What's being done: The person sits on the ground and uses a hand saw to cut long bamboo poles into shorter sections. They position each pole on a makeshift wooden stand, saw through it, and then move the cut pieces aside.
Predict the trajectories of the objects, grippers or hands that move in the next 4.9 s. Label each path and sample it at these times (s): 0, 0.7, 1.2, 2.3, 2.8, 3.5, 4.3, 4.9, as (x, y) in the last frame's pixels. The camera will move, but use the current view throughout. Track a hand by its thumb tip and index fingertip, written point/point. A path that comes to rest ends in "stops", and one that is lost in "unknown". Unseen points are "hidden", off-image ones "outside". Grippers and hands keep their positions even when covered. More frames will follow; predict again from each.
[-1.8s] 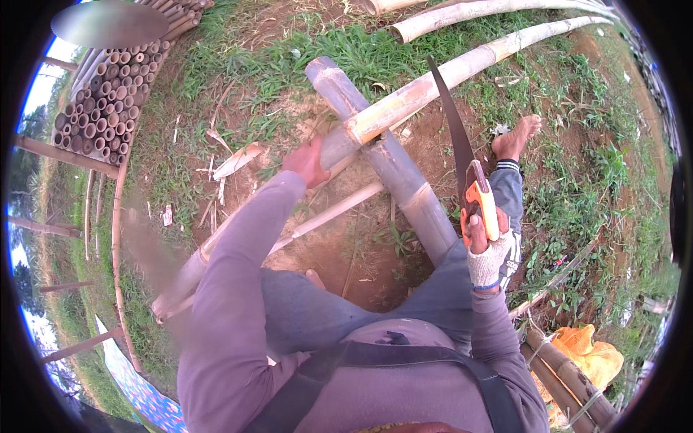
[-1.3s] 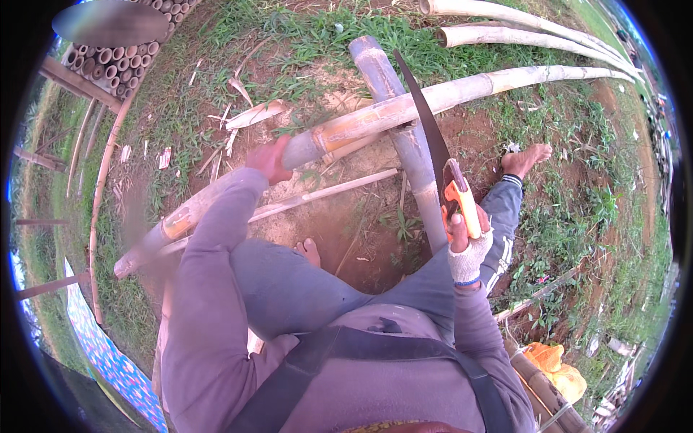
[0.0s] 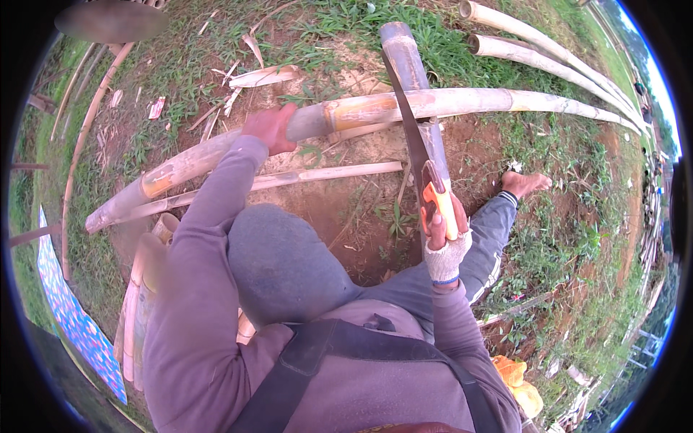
hand saw with orange handle: (419, 152) (419, 154) (425, 176) (408, 113) (426, 195) (423, 180) (409, 103) (413, 121)
long thick bamboo pole: (357, 111) (357, 111) (354, 113) (358, 111) (349, 113) (342, 114) stops
right hand: (436, 215)/(453, 191) (438, 219)/(451, 198) (444, 245)/(459, 223) (420, 169)/(430, 160) (435, 256)/(436, 253) (431, 246)/(435, 237) (415, 149)/(422, 150) (415, 165)/(424, 163)

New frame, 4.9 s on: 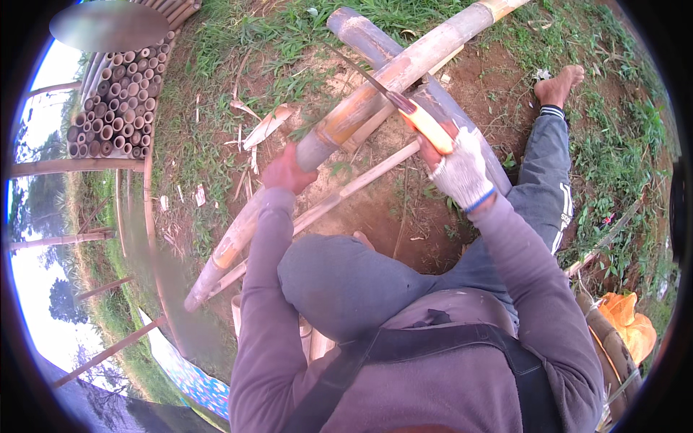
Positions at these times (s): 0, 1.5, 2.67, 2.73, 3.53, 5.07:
hand saw with orange handle: (394, 99) (398, 104) (437, 150) (452, 159) (384, 92) (433, 156)
right hand: (422, 140)/(430, 133) (434, 154)/(434, 147) (477, 192)/(481, 160) (499, 220)/(504, 187) (434, 127)/(440, 108) (463, 205)/(471, 177)

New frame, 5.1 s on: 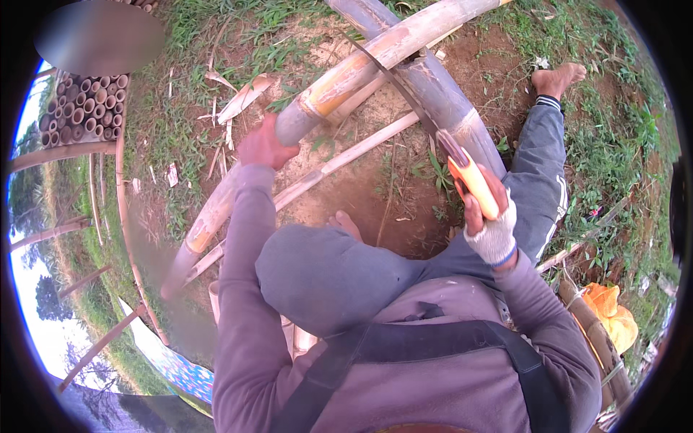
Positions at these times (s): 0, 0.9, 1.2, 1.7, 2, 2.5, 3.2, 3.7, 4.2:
hand saw with orange handle: (433, 128) (420, 111) (379, 47) (385, 52) (433, 123) (430, 113) (451, 138) (462, 155) (449, 143)
right hand: (463, 184)/(473, 155) (443, 154)/(452, 125) (409, 96)/(418, 72) (418, 97)/(423, 73) (471, 186)/(478, 169) (469, 164)/(473, 149) (483, 190)/(485, 181) (489, 214)/(494, 205) (481, 201)/(485, 191)

